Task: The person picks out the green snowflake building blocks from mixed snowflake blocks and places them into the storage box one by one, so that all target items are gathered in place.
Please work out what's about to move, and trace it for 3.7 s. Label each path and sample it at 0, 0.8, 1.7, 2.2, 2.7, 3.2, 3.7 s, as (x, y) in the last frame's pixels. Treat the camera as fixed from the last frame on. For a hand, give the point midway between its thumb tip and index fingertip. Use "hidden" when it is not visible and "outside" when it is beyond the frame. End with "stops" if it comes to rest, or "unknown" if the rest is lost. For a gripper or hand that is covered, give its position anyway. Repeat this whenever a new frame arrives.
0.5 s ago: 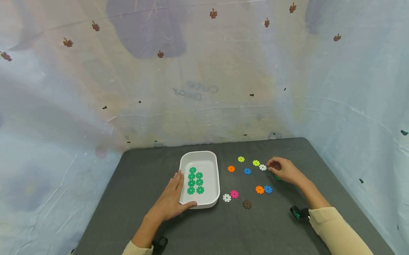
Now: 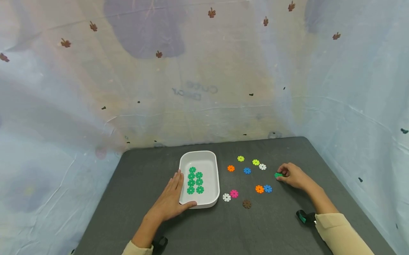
green snowflake block: (278, 175) (258, 170) (217, 164) (202, 165) (198, 167) stops
right hand: (275, 178) (258, 168) (216, 162) (199, 164) (195, 164) stops

